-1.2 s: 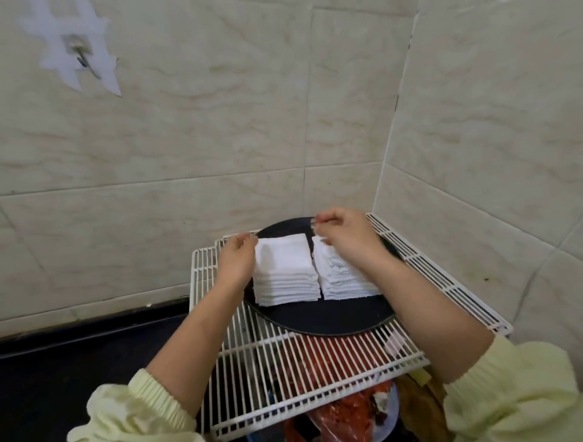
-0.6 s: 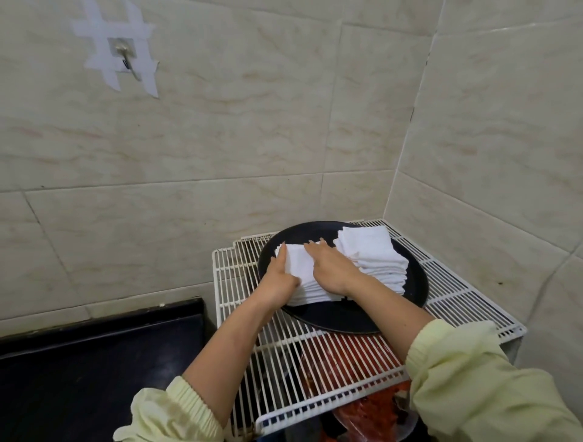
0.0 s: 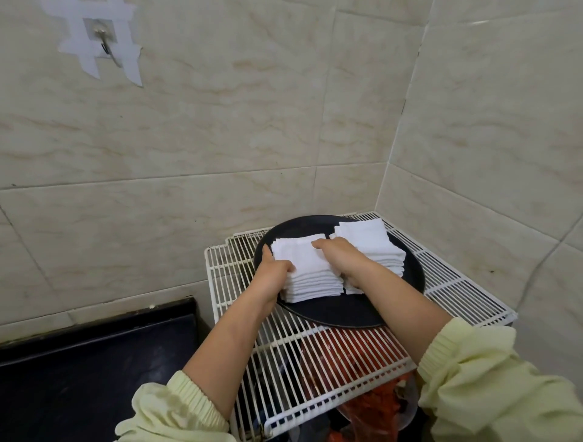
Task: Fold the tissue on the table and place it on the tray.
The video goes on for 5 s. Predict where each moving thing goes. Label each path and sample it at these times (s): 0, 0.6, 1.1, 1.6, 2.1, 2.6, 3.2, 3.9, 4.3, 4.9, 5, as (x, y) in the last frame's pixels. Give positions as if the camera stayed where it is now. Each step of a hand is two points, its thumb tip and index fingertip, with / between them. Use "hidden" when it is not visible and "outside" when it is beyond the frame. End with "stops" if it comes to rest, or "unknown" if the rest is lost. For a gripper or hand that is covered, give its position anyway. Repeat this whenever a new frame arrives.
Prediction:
taller stack of folded white tissues: (371, 248) (371, 248) (371, 248) (371, 248) (371, 248) (371, 248) (380, 254) (383, 256) stops
left hand: (294, 268)/(275, 243) (292, 248)/(267, 244) (290, 241)/(281, 250) (310, 228)/(306, 240) (302, 224)/(314, 218) (310, 253)/(321, 234) (353, 215)/(333, 227) (357, 235)/(352, 246) (361, 234)/(346, 243) (379, 266)/(365, 235) (378, 267)/(366, 237)
right hand: (315, 243)/(326, 244) (312, 241)/(317, 248) (312, 239)/(318, 249) (315, 284)/(314, 295) (330, 255)/(325, 256) (328, 284)/(324, 270) (397, 227)/(388, 231) (396, 232)/(372, 239) (396, 229)/(370, 241) (399, 250)/(399, 255) (396, 244)/(396, 254)

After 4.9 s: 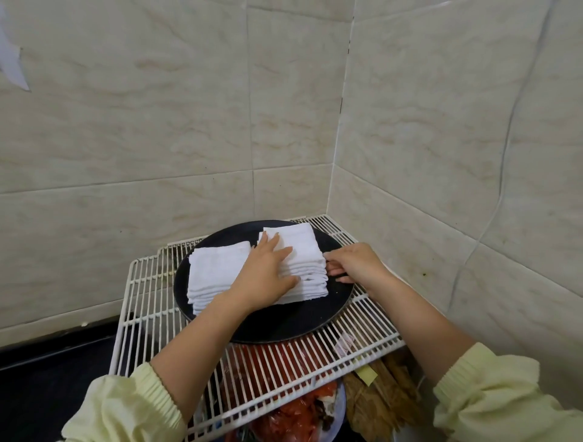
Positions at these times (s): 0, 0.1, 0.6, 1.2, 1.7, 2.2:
left hand: (300, 273)/(291, 240) (300, 273)/(292, 242) (296, 278)/(293, 240) (281, 267)/(285, 255) (295, 268)/(291, 259) (289, 263)/(280, 227)
right hand: (324, 254)/(323, 260) (320, 249)/(322, 259) (320, 258)/(321, 255) (313, 265)/(316, 260) (320, 261)/(322, 259) (302, 233)/(297, 226)

